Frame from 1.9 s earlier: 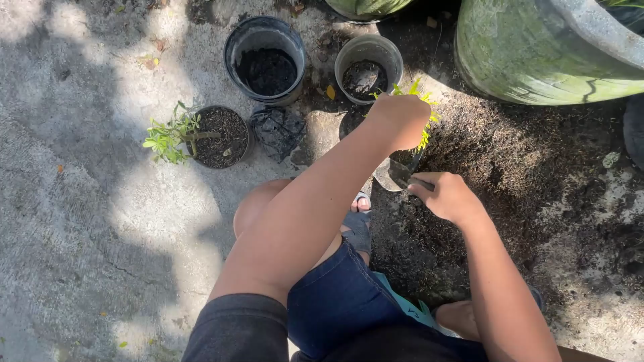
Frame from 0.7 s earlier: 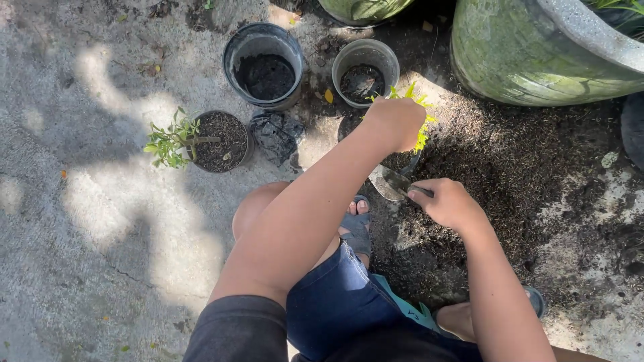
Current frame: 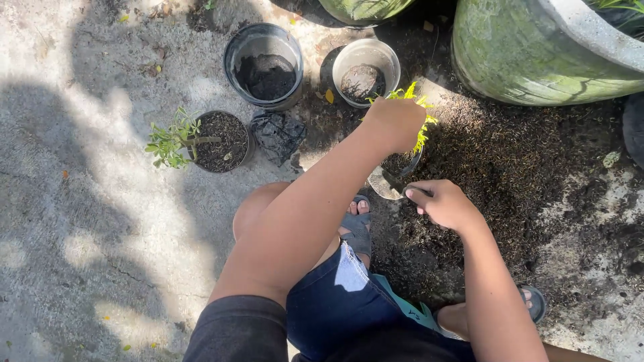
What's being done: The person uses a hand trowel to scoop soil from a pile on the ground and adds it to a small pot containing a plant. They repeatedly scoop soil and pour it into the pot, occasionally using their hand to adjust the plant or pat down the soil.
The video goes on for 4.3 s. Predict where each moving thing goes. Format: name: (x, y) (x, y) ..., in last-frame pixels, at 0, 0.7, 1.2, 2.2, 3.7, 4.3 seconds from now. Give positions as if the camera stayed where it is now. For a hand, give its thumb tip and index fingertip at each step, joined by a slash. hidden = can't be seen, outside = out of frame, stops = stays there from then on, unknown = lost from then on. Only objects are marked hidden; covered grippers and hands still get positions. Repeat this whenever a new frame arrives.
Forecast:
metal hand trowel with gray handle: (393, 186) (406, 189) (425, 201) (575, 205) (465, 197) (427, 168)
left hand: (405, 131)/(410, 131) (404, 128)/(410, 132) (407, 120)/(405, 125) (520, 211)/(528, 170) (394, 149)/(402, 139) (380, 137)/(385, 130)
right hand: (415, 191)/(412, 186) (426, 197)/(424, 191) (444, 214)/(441, 204) (562, 227)/(563, 223) (479, 223)/(474, 216) (417, 199)/(427, 180)

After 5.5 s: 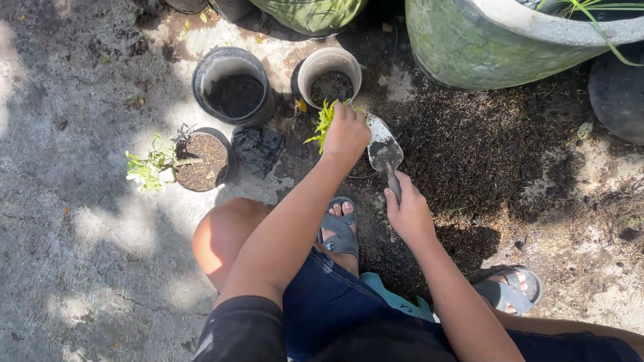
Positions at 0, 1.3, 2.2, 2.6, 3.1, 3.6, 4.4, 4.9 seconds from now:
metal hand trowel with gray handle: (386, 156) (393, 149) (391, 152) (389, 161) (408, 162) (514, 178) (525, 184) (516, 194)
left hand: (350, 138)/(354, 135) (347, 134)/(349, 137) (348, 132)/(350, 137) (350, 133)/(354, 131) (355, 134)/(352, 84) (465, 189)/(464, 160) (482, 199)/(484, 171) (462, 186)/(458, 168)
right hand: (390, 190)/(398, 175) (392, 185)/(401, 169) (397, 183)/(401, 167) (395, 191)/(399, 176) (415, 185)/(423, 177) (511, 209)/(517, 199) (520, 214)/(524, 200) (524, 215)/(526, 211)

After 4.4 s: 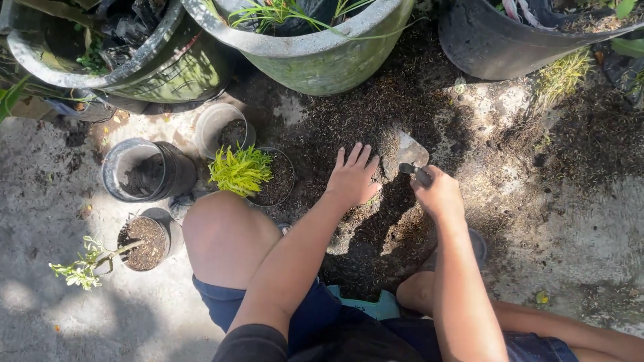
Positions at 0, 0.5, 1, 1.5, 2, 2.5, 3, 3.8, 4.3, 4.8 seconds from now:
metal hand trowel with gray handle: (412, 158) (401, 171) (391, 180) (335, 205) (320, 208) (307, 217) (303, 217) (287, 228) (275, 219) (276, 215)
small black pot with yellow-green plant: (256, 174) (256, 174) (256, 174) (261, 176) (258, 195) (264, 187) (270, 178) stops
left hand: (379, 185)/(376, 159) (359, 180)/(355, 165) (255, 217)/(251, 220) (249, 205)/(243, 192) (276, 218)/(268, 224) (276, 195)/(275, 200) (274, 185)/(274, 192) (272, 175)/(271, 184) (269, 173)/(269, 182) (253, 178)/(242, 184)
right hand: (416, 186)/(420, 171) (411, 188)/(419, 182) (411, 203)/(411, 201) (354, 228)/(354, 212) (341, 226)/(342, 211) (323, 231)/(324, 218) (322, 234)/(323, 220) (298, 230)/(302, 230) (293, 233)/(295, 219) (291, 230)/(294, 217)

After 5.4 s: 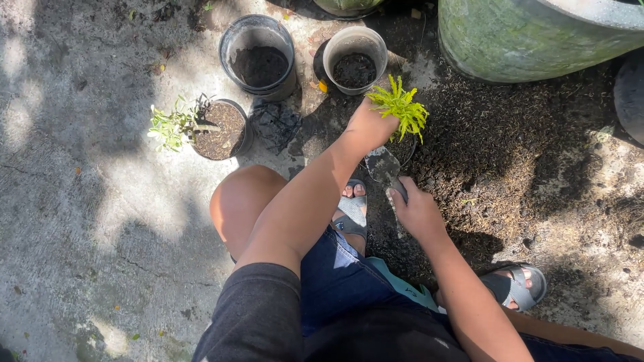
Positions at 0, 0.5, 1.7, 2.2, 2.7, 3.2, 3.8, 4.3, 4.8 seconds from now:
metal hand trowel with gray handle: (386, 170) (389, 165) (400, 173) (393, 180) (392, 181) (402, 185) (402, 179) (433, 180) (426, 163)
small black pot with yellow-green plant: (393, 129) (393, 129) (393, 129) (393, 129) (393, 129) (393, 129) (393, 129) (379, 138) (375, 138)
left hand: (380, 131)/(386, 124) (368, 125)/(383, 123) (379, 128)/(384, 129) (383, 129)/(381, 129) (393, 130)/(385, 129) (391, 130)/(383, 124) (387, 136)/(373, 137) (347, 141)/(340, 142) (347, 149)/(347, 156)
right hand: (393, 190)/(399, 181) (400, 188)/(403, 175) (415, 199)/(417, 186) (411, 204)/(412, 190) (413, 198)/(410, 188) (426, 198)/(422, 189) (419, 199)/(420, 187) (460, 199)/(456, 185) (435, 193)/(438, 181)

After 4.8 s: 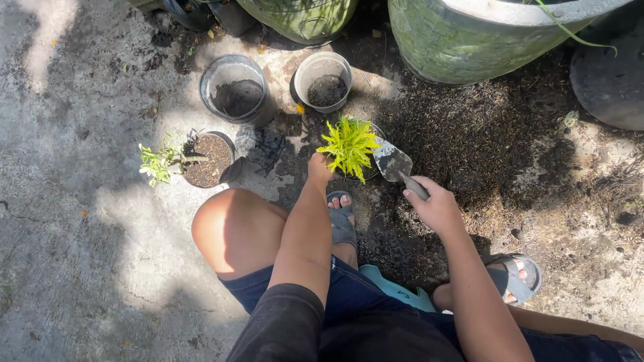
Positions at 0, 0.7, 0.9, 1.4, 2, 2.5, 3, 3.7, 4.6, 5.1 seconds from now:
metal hand trowel with gray handle: (395, 165) (425, 156) (429, 148) (541, 195) (520, 189) (505, 184) (407, 188) (369, 174) (366, 175) (370, 179)
small black pot with yellow-green plant: (352, 149) (365, 135) stops
left hand: (332, 163)/(332, 169) (371, 167)/(363, 177) (401, 160)/(408, 165) (493, 184)/(491, 184) (489, 189)/(493, 184) (386, 179)/(375, 172) (366, 117)/(367, 134) (371, 106)/(365, 132) (379, 109)/(371, 129) (379, 109)/(371, 129)
right hand: (406, 193)/(410, 181) (436, 180)/(439, 178) (438, 182)/(439, 177) (533, 211)/(536, 219) (522, 206)/(515, 213) (520, 203)/(514, 209) (424, 198)/(421, 201) (384, 184)/(383, 190) (374, 172)/(366, 176) (381, 178)/(372, 183)

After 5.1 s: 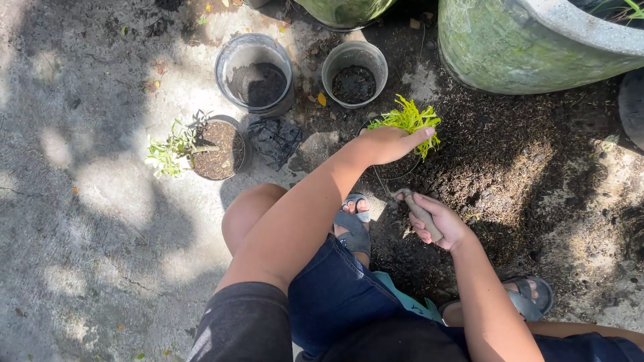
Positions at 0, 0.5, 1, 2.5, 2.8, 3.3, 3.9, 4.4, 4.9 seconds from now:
metal hand trowel with gray handle: (399, 192) (393, 182) (393, 181) (402, 181) (403, 179) (408, 180) (415, 181) (412, 188) (425, 184)
right hand: (414, 194)/(400, 195) (409, 197)/(407, 191) (407, 195)/(407, 192) (424, 197)/(424, 187) (422, 198)/(423, 187) (427, 198)/(429, 190) (432, 200)/(435, 195) (430, 206)/(435, 199) (444, 205)/(448, 196)

